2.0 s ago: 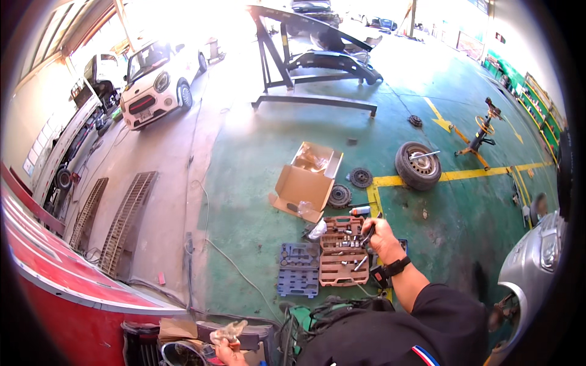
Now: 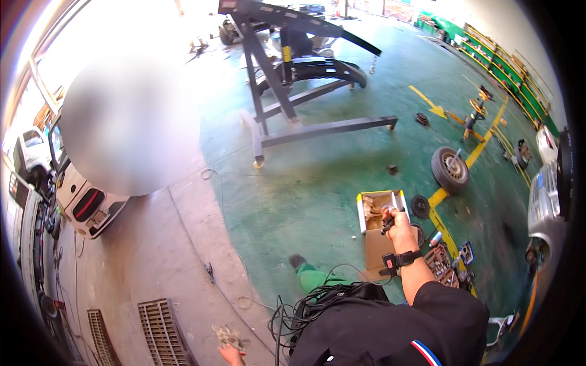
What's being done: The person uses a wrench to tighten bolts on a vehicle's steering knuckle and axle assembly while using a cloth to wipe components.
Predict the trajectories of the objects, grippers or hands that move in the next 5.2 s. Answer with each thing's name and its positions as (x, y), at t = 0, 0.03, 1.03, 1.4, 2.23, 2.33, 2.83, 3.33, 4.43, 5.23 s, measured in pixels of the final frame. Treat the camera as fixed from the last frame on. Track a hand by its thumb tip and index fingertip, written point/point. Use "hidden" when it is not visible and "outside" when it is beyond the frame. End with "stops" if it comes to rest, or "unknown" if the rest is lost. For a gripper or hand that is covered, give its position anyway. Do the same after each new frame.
long dark offset ring wrench: (390, 222) (388, 220) (200, 150) (144, 158) (63, 230) (59, 235) (50, 252) (44, 251) (40, 219) (45, 186)
shorter dark ring wrench: (387, 225) (385, 223) (200, 153) (145, 161) (63, 231) (59, 236) (50, 252) (44, 251) (40, 224) (43, 192)
dirty white cloth work gloves: (229, 339) (226, 333) (205, 323) (157, 302) (117, 309) (93, 294) (51, 246) (43, 249) (41, 221) (45, 190)
left hand: (231, 344)/(225, 342) (227, 341)/(222, 339) (199, 319)/(199, 318) (163, 306)/(161, 303) (113, 309)/(117, 309) (89, 294)/(93, 295) (49, 250)/(53, 250) (42, 250)/(45, 249) (39, 222)/(42, 220) (44, 188)/(45, 189)
right hand: (388, 212)/(384, 208) (385, 210)/(382, 206) (196, 143)/(194, 145) (142, 154)/(143, 158) (63, 227)/(66, 230) (59, 232)/(61, 235) (49, 249)/(51, 250) (43, 248)/(45, 250) (39, 215)/(41, 216) (45, 185)/(46, 185)

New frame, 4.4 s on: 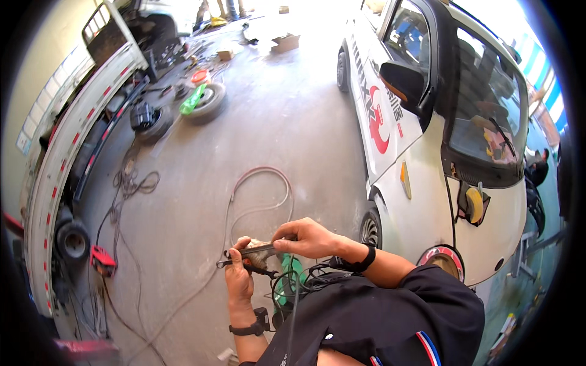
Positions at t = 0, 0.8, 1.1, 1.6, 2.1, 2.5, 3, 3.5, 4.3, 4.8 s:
long dark offset ring wrench: (261, 249) (266, 75) (258, 51) (247, 29) (252, 12) (249, 12) (230, 13) (204, 19) (186, 35) (176, 48)
shorter dark ring wrench: (245, 265) (237, 82) (234, 63) (230, 38) (195, 41) (194, 46) (189, 30) (183, 33) (177, 47) (185, 56)
dirty white cloth work gloves: (258, 253) (251, 82) (244, 62) (235, 37) (199, 40) (195, 46) (192, 30) (184, 33) (180, 46) (187, 54)
left hand: (230, 249)/(248, 240) (245, 74)/(250, 78) (240, 57)/(244, 60) (235, 33)/(239, 36) (191, 37)/(194, 40) (187, 44)/(190, 47) (183, 30)/(186, 30) (177, 35)/(179, 34) (175, 50)/(177, 48) (184, 58)/(186, 57)
right hand: (278, 246)/(276, 241) (276, 74)/(276, 76) (269, 43)/(267, 46) (255, 22)/(252, 26) (252, 11)/(250, 14) (249, 11)/(248, 13) (230, 12)/(229, 14) (203, 18)/(203, 20) (184, 37)/(185, 38) (174, 49)/(175, 50)

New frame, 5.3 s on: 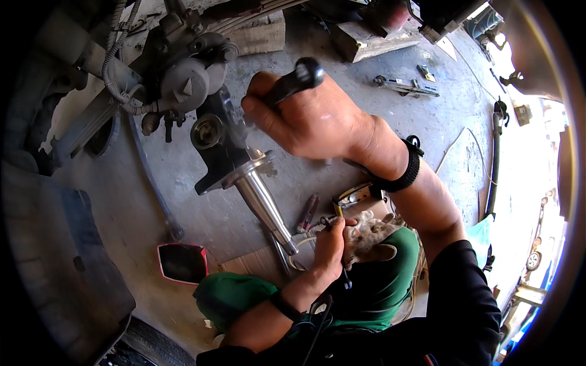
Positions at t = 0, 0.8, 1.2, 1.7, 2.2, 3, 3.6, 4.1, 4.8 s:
long dark offset ring wrench: (275, 94) (230, 71) (238, 66) (236, 64) (220, 74) (226, 73) (267, 88) (291, 167) (220, 56)
dirty white cloth work gloves: (369, 238) (369, 242) (369, 245) (367, 244) (365, 244) (364, 249) (366, 247) (367, 248) (363, 245)
right hand: (253, 111)/(280, 117) (213, 80)/(235, 80) (222, 66)/(243, 77) (225, 60)/(237, 65) (220, 88)/(234, 91) (233, 97)/(241, 89) (255, 111)/(257, 104) (263, 145)/(260, 133) (235, 82)/(244, 91)

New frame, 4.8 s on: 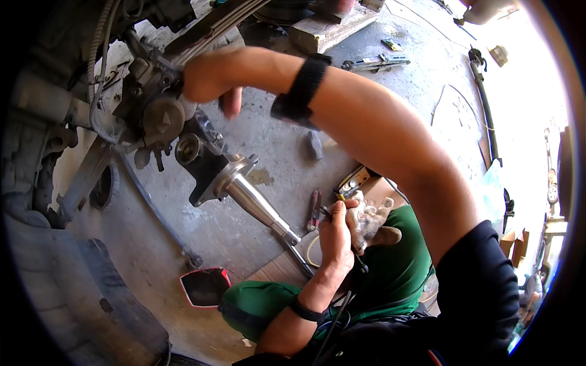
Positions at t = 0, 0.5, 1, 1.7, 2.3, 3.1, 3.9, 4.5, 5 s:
long dark offset ring wrench: (183, 82) (265, 163) (185, 84) (236, 143) (194, 83) (230, 131) (209, 73) (276, 164) (277, 178)
shorter dark ring wrench: (346, 240) (349, 242) (349, 239) (349, 241) (347, 240) (344, 238) (342, 243) (314, 248) (270, 236)
dirty white cloth work gloves: (369, 222) (373, 229) (372, 224) (372, 226) (368, 224) (366, 224) (362, 229) (319, 228) (284, 218)
left hand: (340, 202)/(356, 203) (344, 204)/(359, 205) (340, 203)/(357, 203) (345, 206)/(361, 207) (340, 204)/(356, 204) (341, 202)/(357, 203) (336, 206)/(352, 206) (289, 215)/(302, 209) (240, 212)/(250, 194)
right hand: (202, 101)/(214, 107) (239, 153)/(237, 148) (199, 105)/(216, 118) (225, 142)/(229, 136) (205, 99)/(218, 116) (220, 136)/(225, 124) (199, 76)/(219, 91) (245, 149)/(249, 143) (252, 175)/(254, 160)

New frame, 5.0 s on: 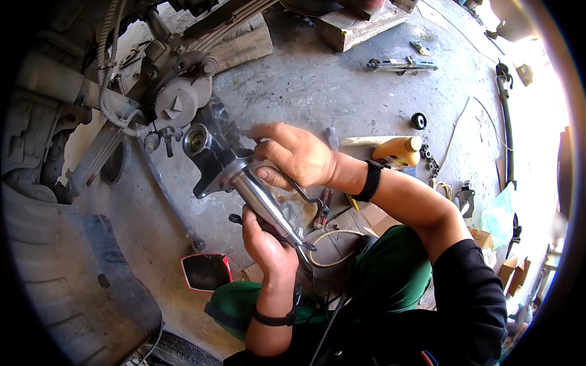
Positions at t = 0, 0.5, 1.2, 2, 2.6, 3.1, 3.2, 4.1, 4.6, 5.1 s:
long dark offset ring wrench: (286, 176) (282, 170) (280, 170) (274, 168) (198, 86) (224, 88) (276, 136) (286, 173) (281, 171) (197, 76)
dirty white cloth work gloves: (289, 216) (299, 208) (299, 209) (295, 212) (309, 210) stops
left hand: (246, 205)/(258, 187) (247, 199)/(271, 190) (251, 196)/(277, 191) (257, 196)/(270, 184) (288, 202)/(285, 198) (290, 202)/(284, 198) (290, 203)/(285, 197) (290, 202)/(284, 195) (290, 202)/(283, 194) (290, 207)/(284, 200)
right hand: (261, 170)/(264, 154) (265, 155)/(264, 144) (267, 157)/(267, 148) (253, 160)/(260, 155) (190, 93)/(209, 95) (207, 104)/(224, 96) (239, 131)/(254, 126) (263, 158)/(263, 152) (255, 152)/(255, 148) (194, 83)/(207, 89)

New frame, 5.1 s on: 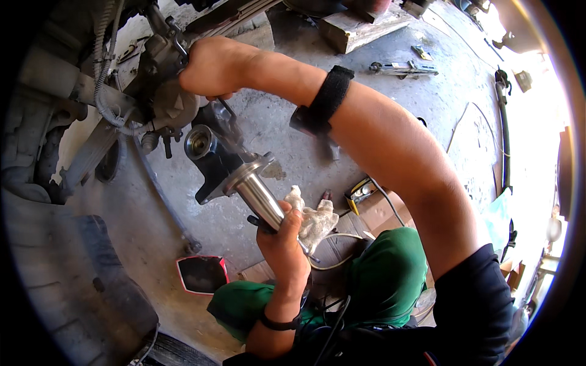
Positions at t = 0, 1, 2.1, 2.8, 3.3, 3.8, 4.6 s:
long dark offset ring wrench: (200, 73) (287, 155) (210, 69) (285, 151) (277, 165) (194, 69) (288, 175)
right hand: (196, 81)/(209, 88) (251, 142)/(261, 137) (196, 69)/(210, 73) (254, 137)/(254, 136) (235, 149)/(257, 152) (188, 67)/(204, 75) (252, 159)/(273, 159)

